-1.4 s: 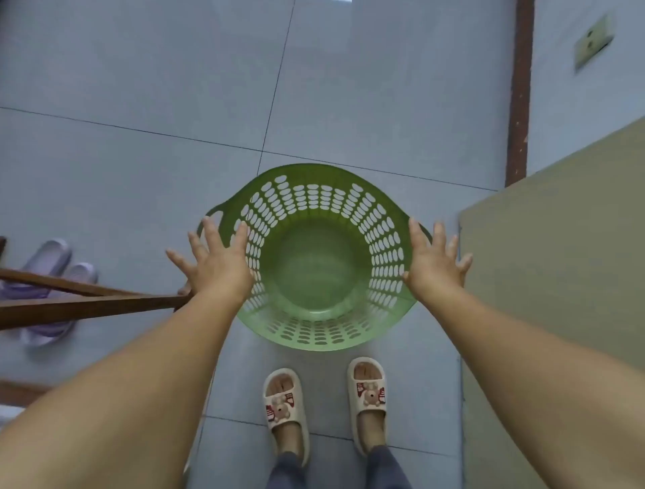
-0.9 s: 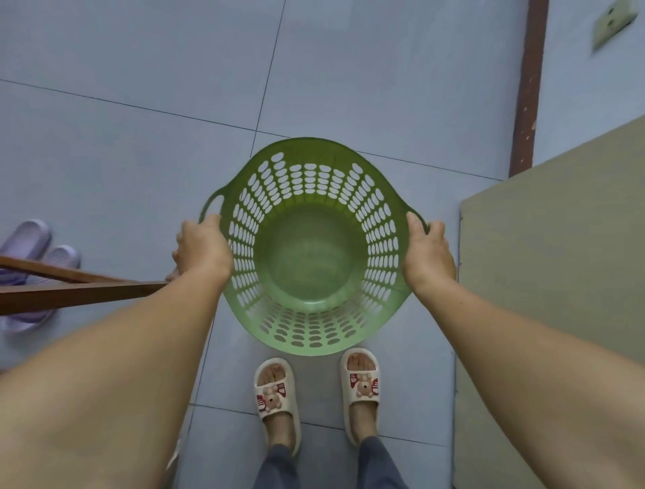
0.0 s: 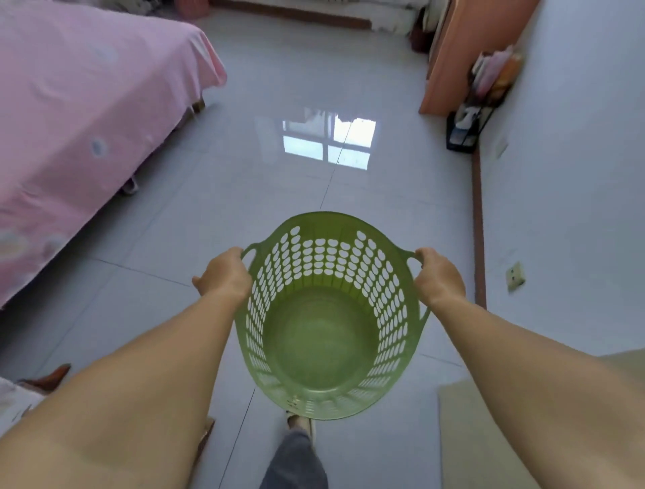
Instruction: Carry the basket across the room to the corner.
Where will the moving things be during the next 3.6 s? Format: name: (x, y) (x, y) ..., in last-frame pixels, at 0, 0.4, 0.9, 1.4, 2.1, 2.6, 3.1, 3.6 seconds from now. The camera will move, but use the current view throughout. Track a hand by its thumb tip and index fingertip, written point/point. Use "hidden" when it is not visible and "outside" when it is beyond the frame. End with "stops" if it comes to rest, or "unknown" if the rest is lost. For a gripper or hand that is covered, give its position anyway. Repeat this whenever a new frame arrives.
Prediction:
green plastic basket: (326, 316) (301, 155) (296, 53) outside outside outside outside outside
left hand: (230, 268)/(244, 263) (218, 111)/(227, 109) (228, 32)/(233, 33) outside outside outside outside outside
right hand: (423, 270)/(418, 251) (392, 124)/(388, 111) (359, 24)/(358, 18) outside outside outside outside outside

